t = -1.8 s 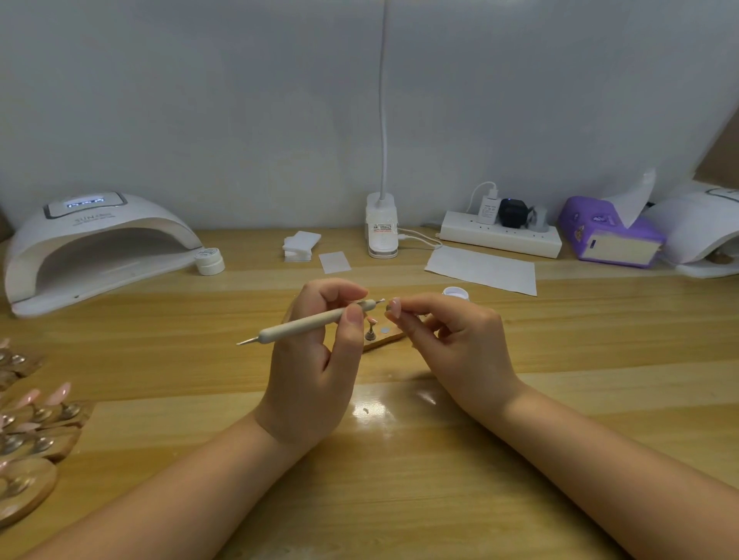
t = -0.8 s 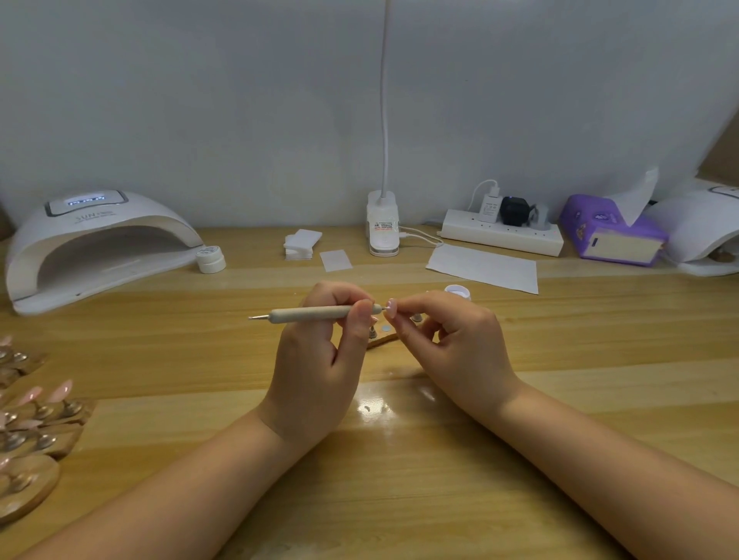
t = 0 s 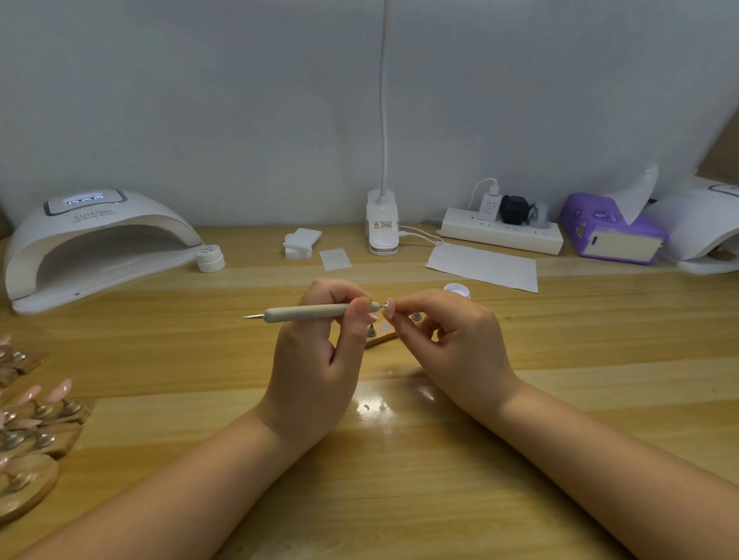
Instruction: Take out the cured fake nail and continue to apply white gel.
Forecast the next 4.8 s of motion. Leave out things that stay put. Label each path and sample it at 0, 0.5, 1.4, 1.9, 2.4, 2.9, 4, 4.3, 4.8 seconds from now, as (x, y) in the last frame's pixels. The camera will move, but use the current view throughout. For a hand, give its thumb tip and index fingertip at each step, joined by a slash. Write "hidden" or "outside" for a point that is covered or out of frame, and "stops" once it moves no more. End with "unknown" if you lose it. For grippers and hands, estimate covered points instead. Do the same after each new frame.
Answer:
cream double-ended dotting tool: (315, 312) (316, 311) (312, 307) (288, 295) (291, 295) (288, 294) (319, 302) (325, 303) (333, 306)
small open jar of white gel: (457, 290) (457, 290) (457, 290) (457, 290) (457, 290) (457, 290) (394, 324) stops
white-dotted pink fake nail on metal peg: (390, 305) (390, 305) (393, 302) (384, 322) stops
left hand: (364, 296)/(372, 297) (366, 298)/(374, 297) (359, 291)/(367, 289) (327, 279)/(337, 282) (331, 282)/(341, 285) (326, 281)/(339, 284) (358, 295)/(360, 308) (366, 298)/(365, 309) (375, 304)/(374, 311)
right hand: (392, 313)/(385, 305) (392, 312)/(385, 304) (394, 308)/(389, 304) (382, 320)/(376, 322) (386, 319)/(394, 333) (448, 314)/(473, 279) (389, 349)/(407, 317) stops

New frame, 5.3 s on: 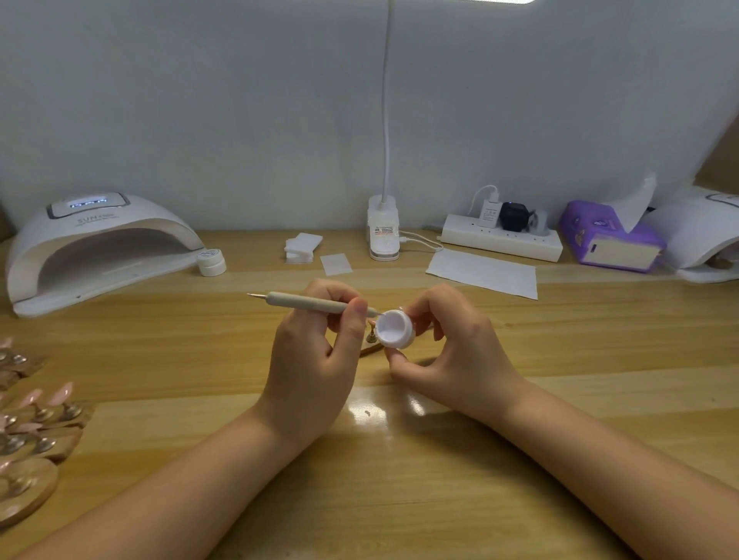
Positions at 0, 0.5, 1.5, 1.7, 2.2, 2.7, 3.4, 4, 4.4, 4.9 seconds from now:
cream double-ended dotting tool: (319, 305) (305, 274) (296, 294) (294, 294) (299, 298) (302, 299) (327, 312) (337, 318) (337, 319) (329, 317)
small open jar of white gel: (394, 329) (396, 324) (459, 301) stops
left hand: (364, 295)/(366, 303) (332, 255)/(359, 285) (324, 282)/(339, 293) (323, 284)/(337, 293) (328, 286)/(342, 297) (333, 287)/(346, 296) (366, 304)/(373, 304) (376, 313)/(384, 308) (378, 312)/(386, 309) (373, 308)/(381, 304)
right hand: (389, 355)/(407, 324) (389, 349)/(411, 322) (451, 312)/(471, 287) (445, 303)/(461, 270) (386, 333)/(381, 331) (386, 336)/(377, 331) (395, 328)/(388, 325) stops

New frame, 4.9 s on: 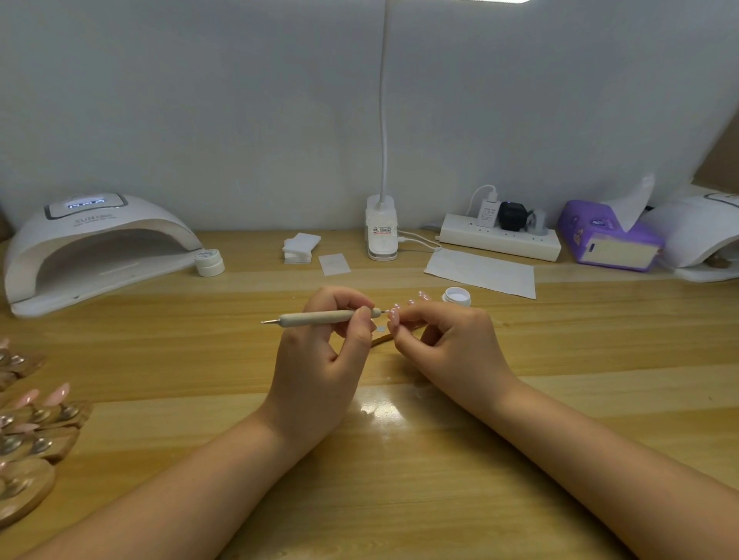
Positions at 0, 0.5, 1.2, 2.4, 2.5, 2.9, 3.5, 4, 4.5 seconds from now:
cream double-ended dotting tool: (326, 316) (331, 318) (319, 314) (329, 323) (326, 322) (331, 318) (342, 328) (342, 328) (333, 318)
white-dotted pink fake nail on metal peg: (394, 318) (393, 319) (397, 313) (396, 309) (396, 309) (399, 306) (388, 324) (384, 324) (383, 331)
left hand: (370, 307)/(377, 304) (373, 312)/(381, 310) (363, 300)/(368, 300) (355, 301)/(367, 289) (353, 300)/(365, 285) (350, 303)/(360, 292) (349, 323)/(357, 305) (350, 323)/(358, 306) (348, 308)/(362, 295)
right hand: (394, 322)/(386, 319) (394, 321)/(386, 317) (392, 318)/(388, 313) (395, 316)/(388, 310) (394, 316)/(387, 308) (396, 314)/(390, 304) (384, 329)/(381, 330) (383, 330)/(376, 324) (431, 284)/(455, 257)

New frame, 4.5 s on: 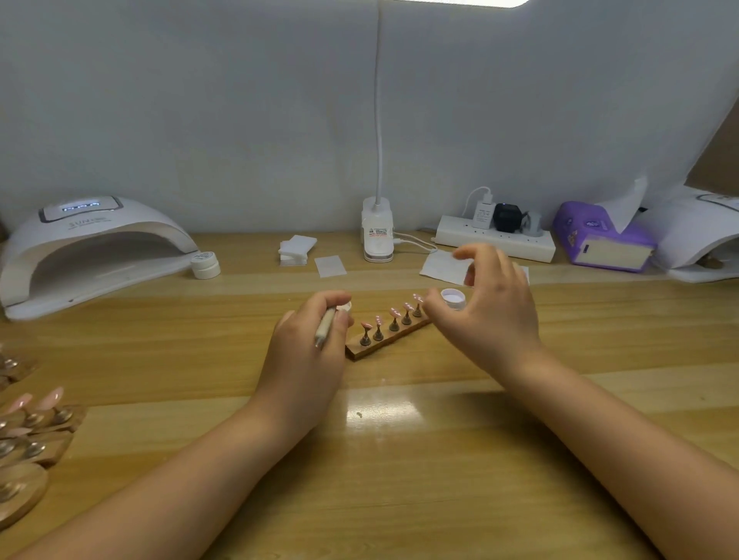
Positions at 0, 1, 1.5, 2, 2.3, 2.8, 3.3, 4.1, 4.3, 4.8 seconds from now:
cream double-ended dotting tool: (328, 320) (315, 294) (336, 300) (336, 300) (315, 281) (308, 276) (310, 285) (310, 284) (307, 284) (303, 290)
small open jar of white gel: (453, 299) (441, 278) (393, 317) (392, 319) (392, 317) (390, 318) (388, 318) (397, 311) (423, 290) (456, 300)
left hand: (342, 310)/(357, 297) (352, 282)/(365, 276) (368, 298)/(370, 306) (369, 300)/(371, 308) (348, 269)/(356, 283) (327, 255)/(342, 282) (314, 254)/(335, 288) (329, 275)/(351, 273) (326, 279)/(349, 273) (321, 283)/(343, 278)
right hand: (425, 286)/(449, 259) (428, 295)/(452, 262) (387, 339)/(395, 305) (385, 341)/(393, 306) (384, 339)/(394, 304) (378, 341)/(393, 306) (375, 343)/(394, 310) (376, 331)/(402, 302) (403, 306)/(429, 281) (450, 304)/(473, 279)

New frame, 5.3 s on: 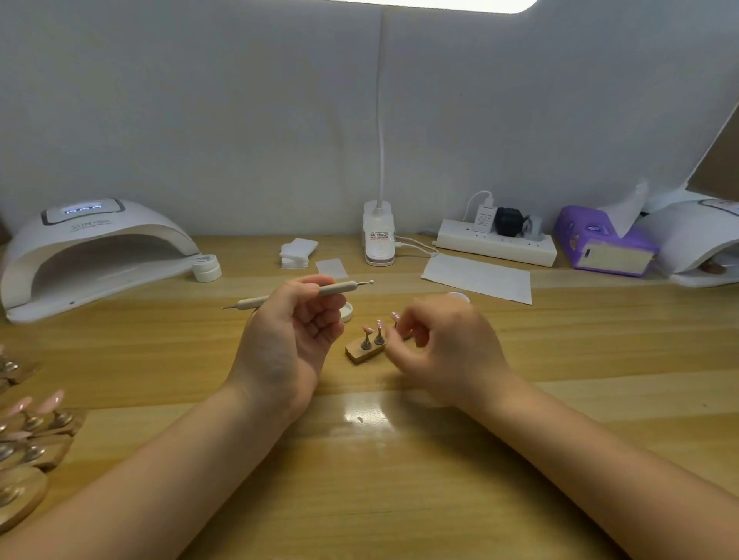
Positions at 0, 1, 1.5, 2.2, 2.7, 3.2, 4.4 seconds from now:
cream double-ended dotting tool: (300, 296) (307, 306) (308, 313) (319, 323) (321, 323) (322, 324) (306, 301)
white-dotted pink fake nail on metal peg: (379, 333) (379, 334) (390, 309) stops
left hand: (317, 286)/(335, 280) (326, 298)/(343, 297) (339, 293)/(358, 294) (351, 305)/(367, 305) (353, 306)/(369, 306) (353, 307)/(368, 307) (338, 285)/(356, 287)
right hand: (384, 328)/(400, 337) (382, 332)/(374, 333) (390, 315)/(385, 310) stops

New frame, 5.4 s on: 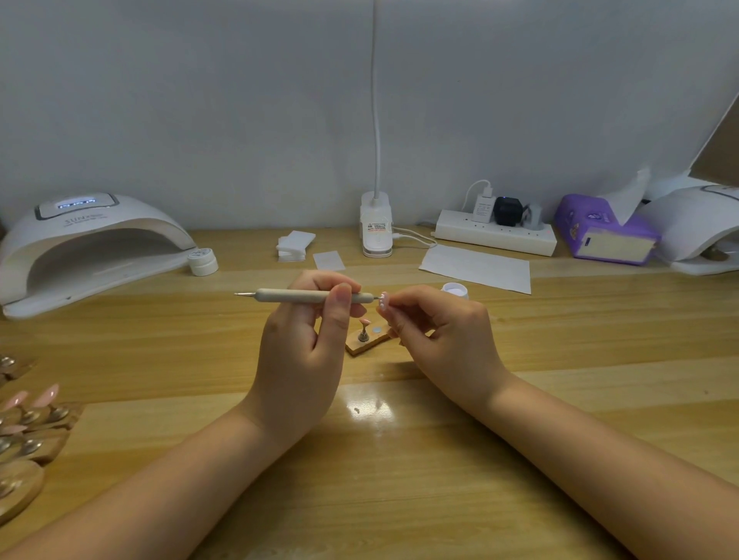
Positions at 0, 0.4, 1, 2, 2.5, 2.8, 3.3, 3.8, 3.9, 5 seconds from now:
cream double-ended dotting tool: (309, 297) (310, 297) (299, 293) (328, 314) (327, 317) (329, 316) (332, 320) (305, 303) (305, 302) (323, 314)
white-dotted pink fake nail on metal peg: (383, 299) (383, 299) (383, 301) (385, 307) (385, 322) (382, 322) stops
pink fake nail on metal peg: (364, 330) (364, 330) (364, 330) (364, 330) (364, 330) (364, 330) (368, 335) (369, 338) (369, 338) (387, 320)
wooden nail holder strip: (375, 336) (375, 336) (375, 336) (375, 336) (368, 344) (361, 345) (361, 345) (361, 345) (361, 345) (371, 335)
left hand: (341, 282)/(356, 283) (342, 283)/(358, 285) (332, 274)/(351, 272) (347, 302)/(362, 288) (345, 303)/(360, 293) (346, 304)/(361, 294) (350, 308)/(365, 299) (329, 289)/(346, 271) (328, 289)/(344, 270) (345, 301)/(360, 282)
right hand: (386, 308)/(382, 298) (387, 306)/(383, 298) (387, 307)/(383, 296) (381, 310)/(379, 308) (384, 324)/(376, 320) (380, 327)/(378, 324) (369, 340)/(359, 332) (374, 338)/(371, 341) (373, 336)/(370, 337) (382, 326)/(384, 324)

